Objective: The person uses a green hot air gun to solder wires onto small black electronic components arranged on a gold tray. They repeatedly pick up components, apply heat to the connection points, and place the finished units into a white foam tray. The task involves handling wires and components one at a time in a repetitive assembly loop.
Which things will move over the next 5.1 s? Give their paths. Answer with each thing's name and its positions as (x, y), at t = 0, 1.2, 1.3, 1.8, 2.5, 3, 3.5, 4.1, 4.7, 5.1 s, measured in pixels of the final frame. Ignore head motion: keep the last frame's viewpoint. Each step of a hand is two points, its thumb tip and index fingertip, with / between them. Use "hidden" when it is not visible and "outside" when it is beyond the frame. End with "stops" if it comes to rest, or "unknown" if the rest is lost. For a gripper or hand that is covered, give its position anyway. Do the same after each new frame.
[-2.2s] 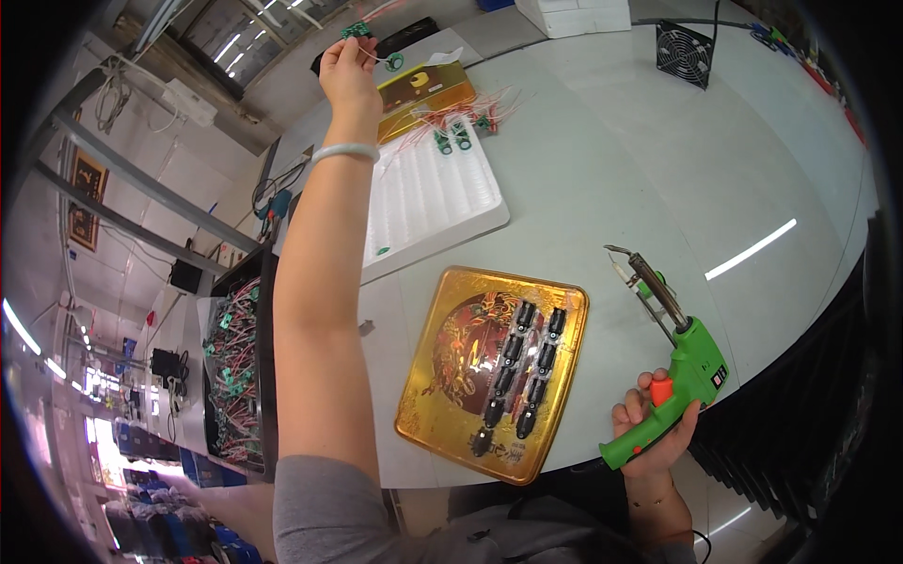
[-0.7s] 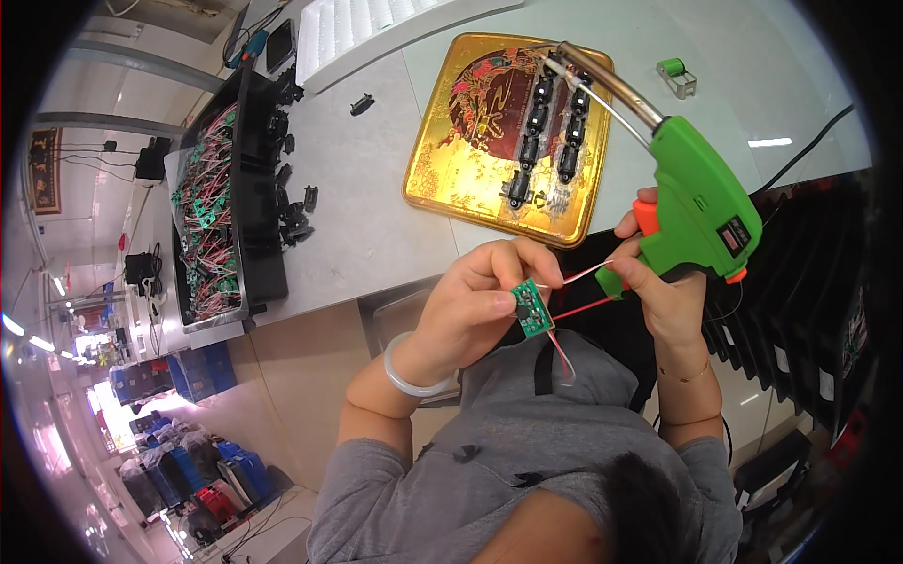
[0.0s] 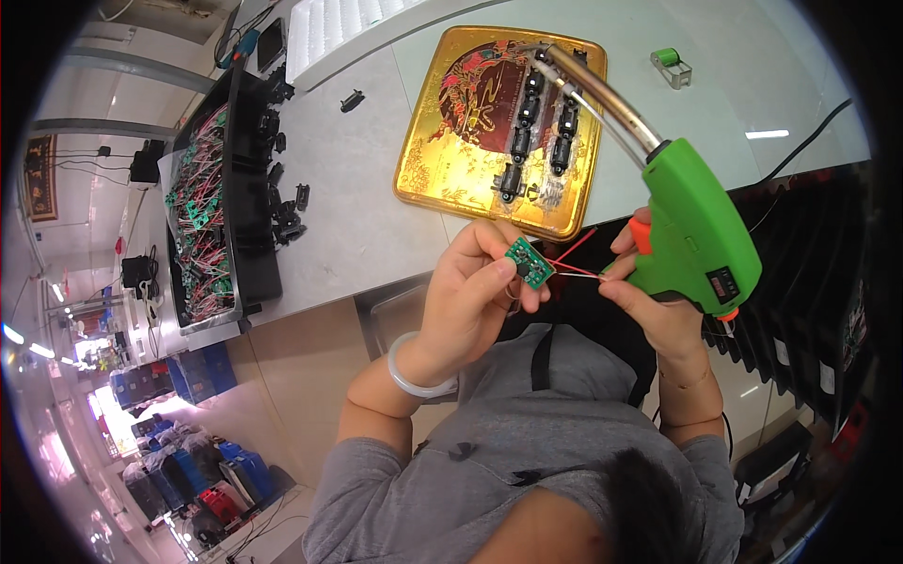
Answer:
green soldering gun: (694, 226) (700, 227) (696, 225) (679, 215) (657, 203) (700, 191) (725, 242) (715, 242) (714, 233) (711, 232)
gold tray: (501, 131) (501, 131) (501, 131) (501, 131) (501, 131) (522, 119) (511, 125) stops
green circuit board with wires: (529, 264) (546, 335) (548, 337) (560, 327) hidden hidden (504, 185) stops
left hand: (511, 260)/(507, 258) (567, 344)/(558, 323) (568, 350)/(562, 330) (570, 343)/(578, 331) (458, 243)/(450, 246) (503, 159)/(498, 167) (529, 174)/(523, 185) stops
right hand: (603, 292)/(612, 245) (605, 312)/(622, 222) (600, 320)/(611, 226) (587, 312)/(600, 216) (583, 266)/(588, 196) (666, 250)/(648, 189) (724, 294)/(681, 243) (720, 287)/(678, 265) (723, 281)/(678, 264) (718, 277)/(677, 265)

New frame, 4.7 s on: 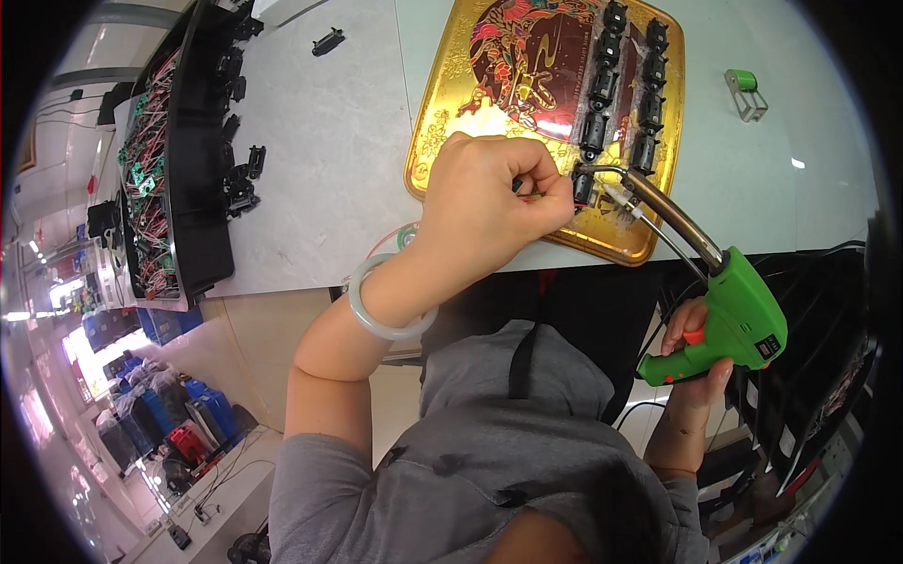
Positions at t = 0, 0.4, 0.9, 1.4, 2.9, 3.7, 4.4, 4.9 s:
green soldering gun: (741, 307) (738, 305) (734, 303) (761, 310) (743, 303) (749, 322) (740, 305) (734, 305)
gold tray: (546, 116) (546, 116) (546, 116) (546, 116) (566, 131) stops
green circuit board with wires: (519, 185) (519, 184) (519, 184) (520, 183) hidden (489, 187) (495, 186) (497, 188)
left hand: (551, 188)/(537, 198) (554, 187)/(540, 198) (556, 187)/(541, 197) (554, 187)/(542, 195) (534, 214)/(533, 198) (529, 221)/(522, 218) stops
right hand: (734, 368)/(691, 320) (731, 363)/(689, 320) (727, 359)/(684, 329) (763, 371)/(714, 307) (725, 382)/(681, 277) (757, 381)/(700, 313) (757, 359)/(698, 318) (746, 360)/(689, 329)

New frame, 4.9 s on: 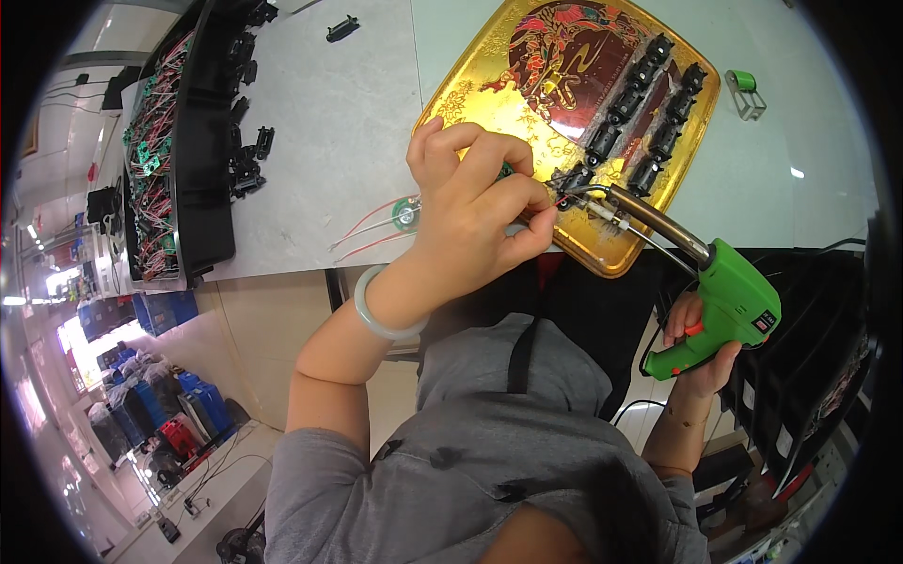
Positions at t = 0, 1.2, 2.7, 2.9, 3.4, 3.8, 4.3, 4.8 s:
green soldering gun: (734, 296) (768, 270) (737, 212) (734, 211) (736, 227) (741, 237) (783, 242) (779, 241)
green circuit board with wires: (505, 172) (506, 170) (232, 85) hidden hidden hidden hidden hidden
small black plastic component: (574, 186) (574, 186) (352, 88) hidden hidden hidden hidden hidden
left hand: (533, 207)/(530, 204) (532, 205)/(529, 199) (214, 104)/(207, 90) unknown
right hand: (746, 349)/(689, 320) (776, 341)/(719, 258) (744, 264)/(694, 209) (742, 264)/(693, 210) (740, 277)/(694, 222) (745, 288)/(694, 224) (778, 289)/(739, 223) (778, 294)/(737, 223)

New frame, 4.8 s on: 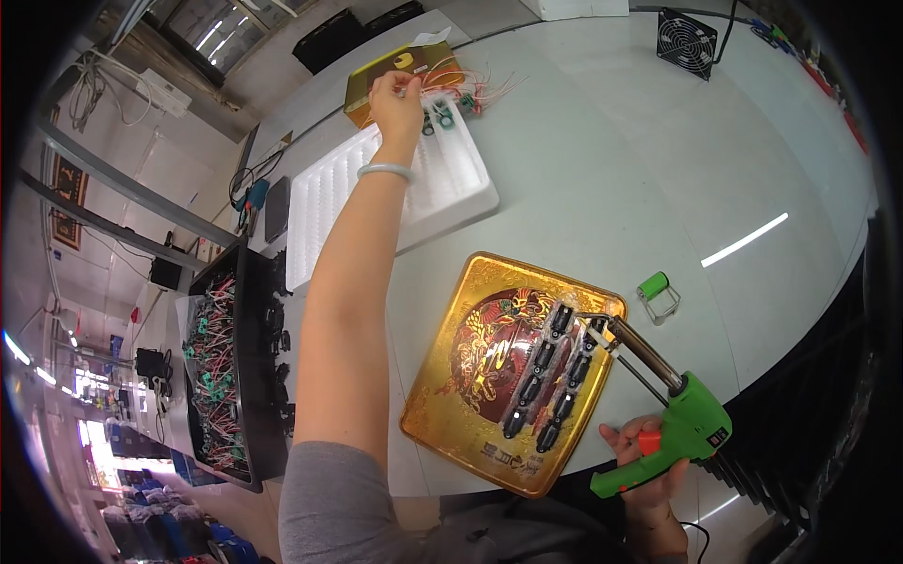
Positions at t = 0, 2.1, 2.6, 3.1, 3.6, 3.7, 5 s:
green soldering gun: (693, 419) (608, 514) (657, 469) (649, 448) (679, 495) stops
gold tray: (514, 371) (514, 371) (514, 371) (507, 394) (501, 407) stops
green circuit board with wires: (426, 123) (496, 547) (446, 439) (471, 449) (493, 458) (500, 460) (514, 460)
left hand: (416, 78)/(413, 80) outside/(510, 545) (466, 455)/(460, 458) (501, 425)/(495, 430) (522, 449)/(513, 448) (525, 450)/(513, 453) (533, 450)/(526, 456)
right hand: (693, 463)/(649, 423) (522, 546)/(539, 497) (606, 503)/(615, 450) (608, 489)/(606, 438) (654, 533)/(644, 482) (654, 540)/(642, 494) (662, 533)/(639, 510)

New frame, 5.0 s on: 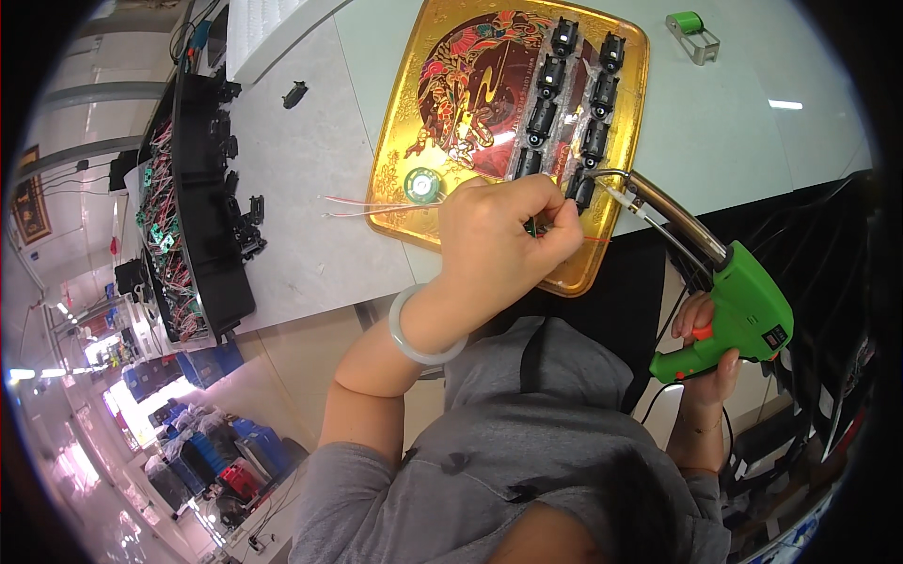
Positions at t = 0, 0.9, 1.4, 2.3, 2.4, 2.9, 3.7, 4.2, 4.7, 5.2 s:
green soldering gun: (749, 302) (744, 295) (741, 296) (760, 289) (761, 289) (761, 287) (764, 294) (755, 284) (749, 275) (749, 277)
green circuit board with wires: (533, 226) (531, 227) (532, 228) (533, 227) (534, 225) (533, 225) (501, 207) (502, 200) stops
left hand: (561, 205)/(552, 216) (559, 207)/(552, 214) (559, 207)/(552, 214) (560, 207)/(550, 217) (560, 206)/(549, 217) (561, 207)/(550, 212) (538, 233)/(539, 225) (538, 227)/(539, 223) unknown
right hand: (739, 356)/(698, 322) (739, 346)/(698, 324) (738, 343)/(695, 328) (763, 344)/(715, 301) (764, 342)/(717, 299) (767, 342)/(717, 297) (767, 350)/(716, 297) (766, 332)/(712, 310) (763, 321)/(710, 307) (760, 324)/(709, 309)

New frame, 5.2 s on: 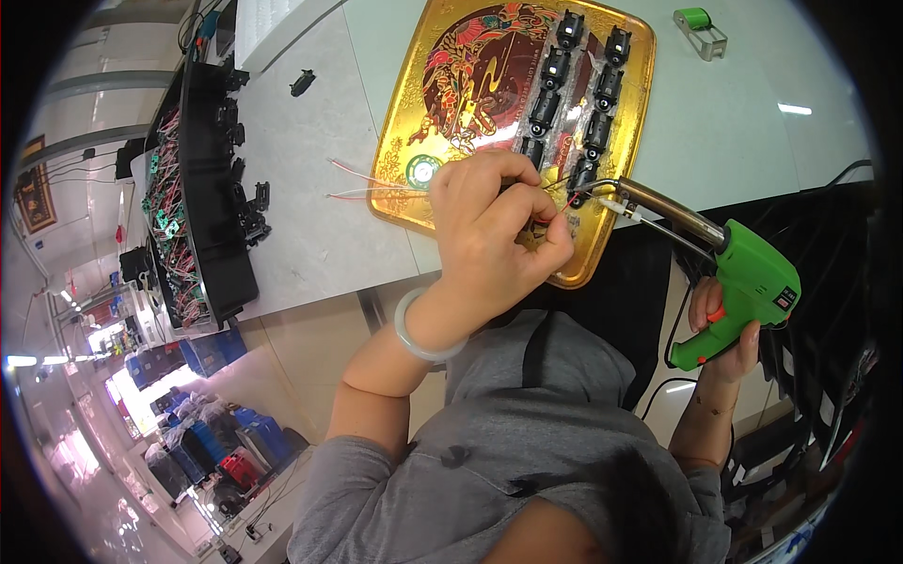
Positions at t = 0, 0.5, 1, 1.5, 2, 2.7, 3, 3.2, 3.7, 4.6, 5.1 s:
green soldering gun: (755, 275) (753, 280) (749, 291) (774, 219) (777, 240) (756, 278) (753, 276) (752, 276) (750, 282) (733, 136) (733, 134)
right hand: (766, 323)/(714, 306) (757, 331)/(711, 314) (750, 339)/(708, 318) (789, 281)/(724, 211) (779, 297)/(717, 220) (765, 327)/(712, 304) (763, 326)/(710, 305) (762, 327)/(708, 307) (754, 329)/(705, 312) (762, 190)/(686, 137) (754, 186)/(690, 137)

